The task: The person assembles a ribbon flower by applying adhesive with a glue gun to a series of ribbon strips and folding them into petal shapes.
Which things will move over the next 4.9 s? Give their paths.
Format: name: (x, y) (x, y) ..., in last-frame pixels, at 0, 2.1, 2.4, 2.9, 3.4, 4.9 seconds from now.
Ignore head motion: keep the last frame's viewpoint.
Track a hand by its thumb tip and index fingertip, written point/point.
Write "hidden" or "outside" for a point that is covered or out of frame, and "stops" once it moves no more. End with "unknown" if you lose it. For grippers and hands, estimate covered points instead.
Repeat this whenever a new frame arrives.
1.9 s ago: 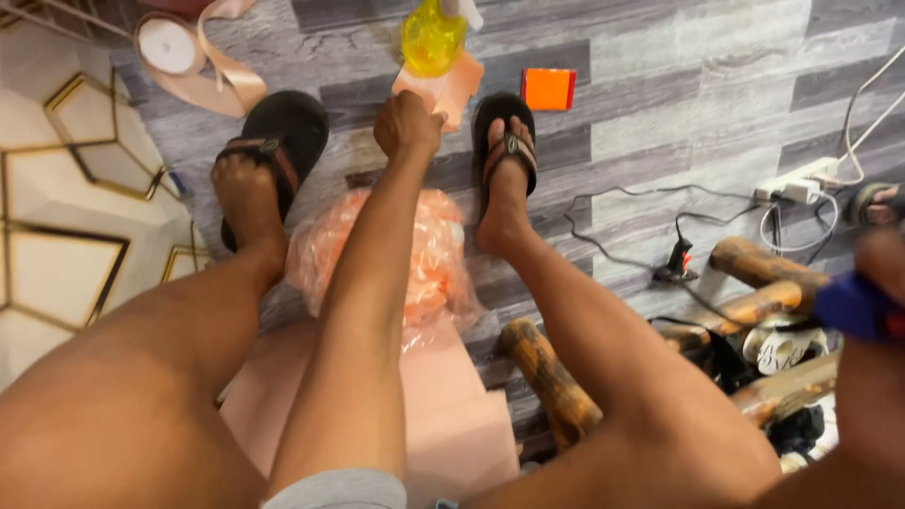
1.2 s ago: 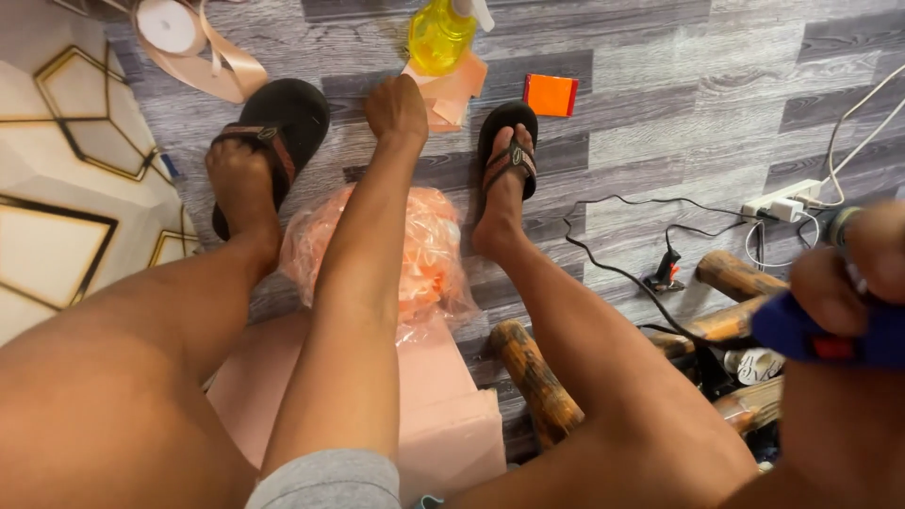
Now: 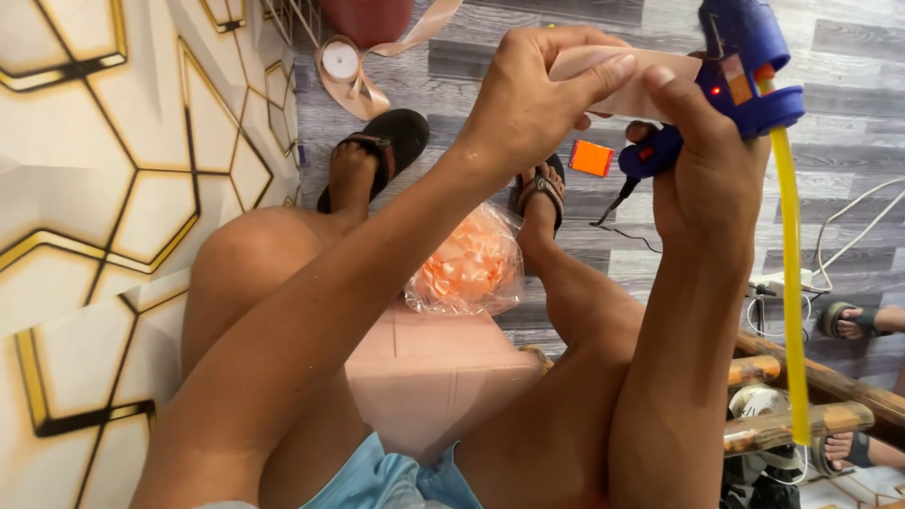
blue hot glue gun with yellow glue stick: (738, 73) (681, 108) (683, 108) (673, 115) (672, 107) (730, 45)
short peach ribbon strip: (629, 81) outside outside outside outside (610, 42)
left hand: (634, 56)/(631, 59) outside outside outside outside (649, 20)/(648, 46)
right hand: (658, 70)/(676, 57) (633, 120)/(679, 145) (638, 118)/(658, 152) (633, 121)/(660, 162) (634, 113)/(659, 156) (644, 62)/(673, 69)

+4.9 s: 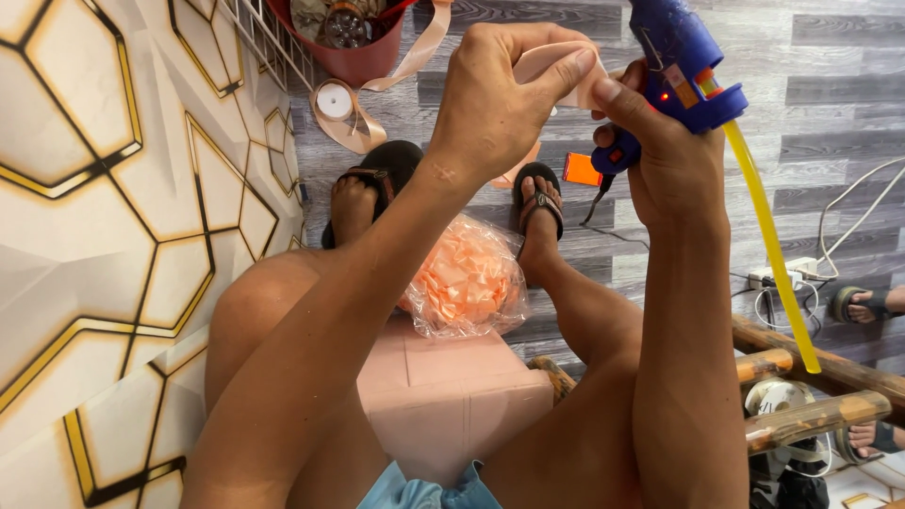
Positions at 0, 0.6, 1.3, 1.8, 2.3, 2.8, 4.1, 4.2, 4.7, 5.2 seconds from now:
blue hot glue gun with yellow glue stick: (679, 64) (684, 65) (677, 71) (677, 71) (631, 109) (628, 113) (618, 119) (623, 119) (619, 123) (618, 128)
short peach ribbon strip: (563, 71) (563, 67) (562, 69) (563, 74) outside (534, 5) (528, 15) stops
left hand: (594, 50)/(598, 73) (601, 74)/(591, 33) (600, 66)/(583, 22) (597, 80)/(582, 28) outside/(485, 21) outside/(502, 29) (553, 10)/outside (549, 10)/outside (549, 16)/outside (553, 19)/outside
right hand: (599, 86)/(628, 89) (601, 81)/(627, 92) (594, 92)/(621, 93) (587, 93)/(626, 97) (576, 115)/(606, 145) (584, 117)/(612, 159) (579, 124)/(597, 154) (581, 125)/(609, 163) (578, 129)/(607, 167) (580, 134)/(581, 132)

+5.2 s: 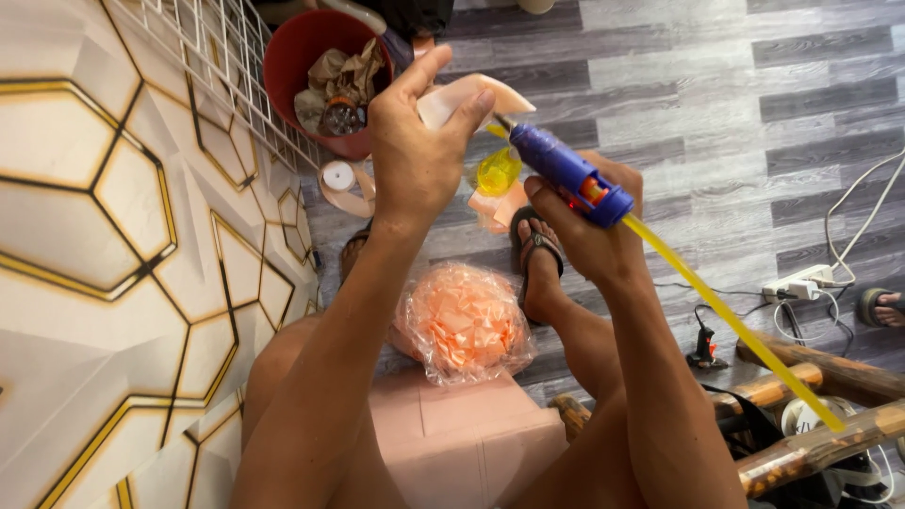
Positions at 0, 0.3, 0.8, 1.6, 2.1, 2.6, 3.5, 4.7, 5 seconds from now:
blue hot glue gun with yellow glue stick: (566, 173) (561, 169) (634, 117) (616, 121) (615, 121) (619, 122) (627, 122) (621, 123) (641, 119)
short peach ribbon strip: (474, 96) (473, 98) (510, 130) (512, 137) (514, 140) (515, 139) (517, 129) (516, 128) (535, 121)
left hand: (491, 93)/(446, 47) (491, 93)/(450, 46) (530, 123)/(509, 84) (544, 137)/(517, 89) (540, 138)/(519, 90) (541, 134)/(514, 88) (543, 144)/(520, 84) (543, 119)/(516, 55) (513, 103)/(482, 46)
right hand: (533, 181)/(535, 179) (530, 190)/(553, 209) (569, 142)/(589, 139) (549, 148)/(572, 159) (552, 150)/(571, 159) (548, 145)/(576, 157) (554, 143)/(582, 154) (543, 144)/(581, 154) (562, 135)/(594, 149)

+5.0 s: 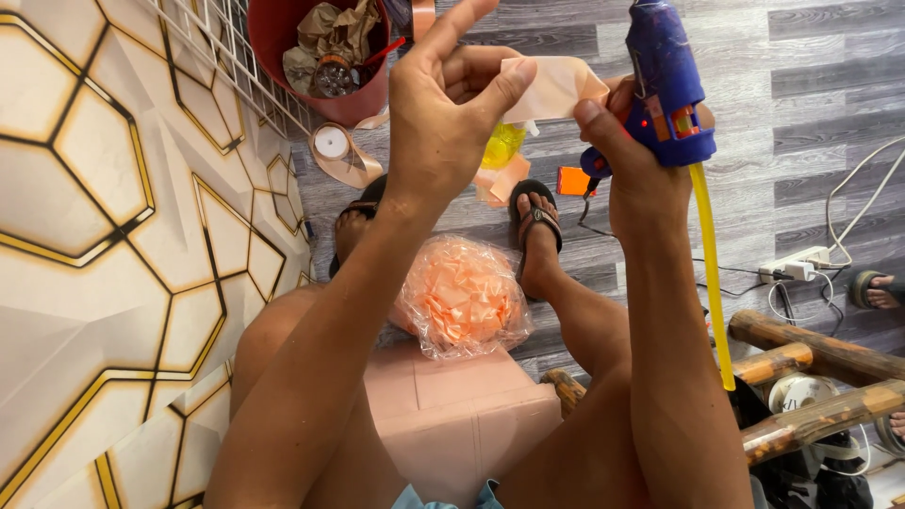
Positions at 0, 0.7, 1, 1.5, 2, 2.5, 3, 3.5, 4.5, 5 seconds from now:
blue hot glue gun with yellow glue stick: (667, 88) (568, 151) (576, 153) (574, 153) (572, 154) (568, 150) (566, 153) (557, 155) (712, 99) (708, 98)
short peach ribbon strip: (552, 88) (516, 42) (521, 43) (514, 43) (515, 47) (510, 43) (509, 45) (500, 46) (573, 95) (598, 87)
left hand: (529, 66)/outside (489, 20)/(445, 30) (492, 24)/(453, 29) (487, 26)/(449, 20) (493, 30)/(452, 31) (491, 28)/(452, 15) (490, 30)/(451, 2) (480, 34)/outside (526, 70)/(530, 39) (569, 109)/(559, 71)
right hand: (579, 104)/(613, 120) (541, 161)/(556, 177) (547, 158)/(582, 190) (547, 155)/(584, 189) (545, 155)/(583, 192) (543, 156)/(579, 190) (540, 158)/(579, 191) (531, 160)/(568, 193) (618, 102)/(649, 119) (617, 97)/(646, 111)

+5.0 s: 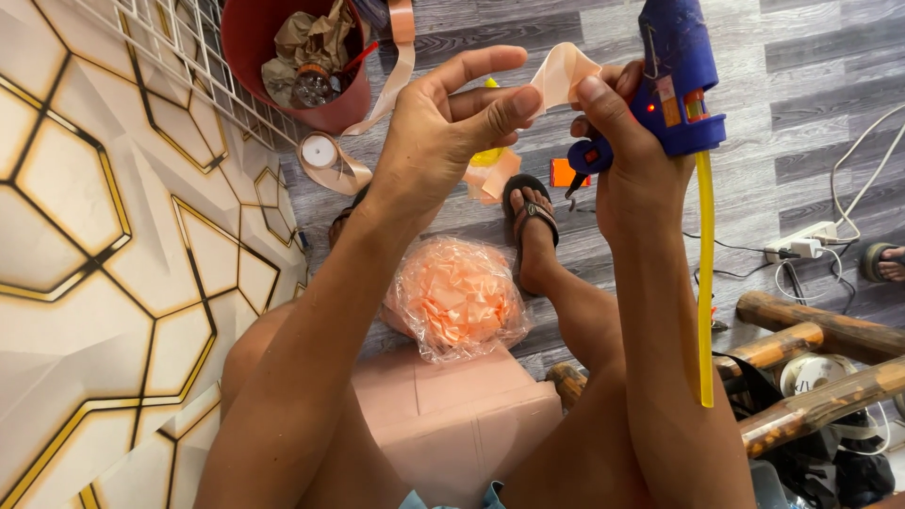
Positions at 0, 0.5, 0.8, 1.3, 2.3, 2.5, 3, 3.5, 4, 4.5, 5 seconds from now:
blue hot glue gun with yellow glue stick: (679, 76) (670, 76) (670, 77) (662, 75) (636, 81) (638, 79) (543, 150) stops
short peach ribbon strip: (564, 73) (551, 69) (549, 69) (540, 69) (527, 96) (521, 92) (460, 33) (463, 37) (468, 36) stops
left hand: (532, 99)/(526, 60) (527, 86)/(510, 53) (528, 88)/(512, 55) (523, 83)/(495, 44) (508, 101)/(474, 23) (499, 97)/(456, 11) (436, 52)/(385, 19) (439, 49)/(390, 38) (446, 50)/(399, 41) (446, 49)/(399, 33) (454, 54)/(405, 31)
right hand: (587, 83)/(617, 95) (579, 79)/(609, 94) (577, 78)/(607, 95) (569, 79)/(600, 96) (553, 105)/(584, 109) (567, 94)/(572, 99) (503, 163)/(545, 193) (512, 154)/(558, 190) (514, 152)/(558, 188) (514, 150)/(557, 186) (506, 153)/(548, 188)

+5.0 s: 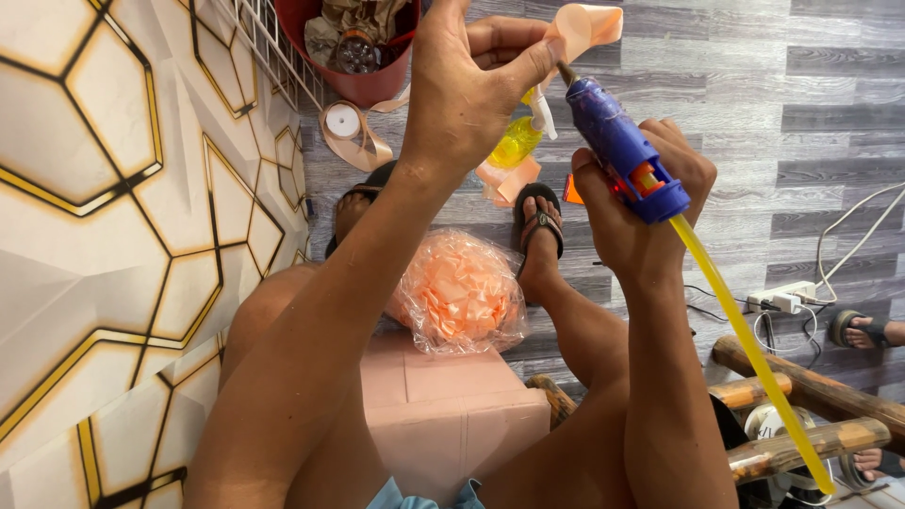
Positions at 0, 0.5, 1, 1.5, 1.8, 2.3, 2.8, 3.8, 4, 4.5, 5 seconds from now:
blue hot glue gun with yellow glue stick: (622, 147) (626, 146) (625, 145) (622, 146) (664, 118) (655, 139) (639, 147) (643, 148) (645, 148) (665, 118) (693, 108)
short peach ribbon strip: (583, 30) (581, 29) (582, 29) (583, 40) (588, 42) (570, 27) (577, 29) (578, 34) (577, 33) (599, 54) (611, 52)
left hand: (561, 42)/(517, 9) (561, 42)/(517, 9) (560, 42)/(517, 11) (561, 46)/outside (573, 56)/outside (557, 40)/(513, 14) (564, 42)/(521, 18) (564, 49)/(521, 30) (564, 48)/(525, 29) (583, 67)/outside (594, 68)/outside
right hand: (582, 151)/(617, 191) (588, 149)/(625, 191) (588, 149)/(625, 193) (588, 157)/(630, 194) (603, 128)/(647, 136) (605, 151)/(623, 151) (594, 156)/(618, 185) (599, 157)/(619, 186) (599, 158)/(621, 191) (584, 138)/(614, 136) (594, 122)/(638, 114)

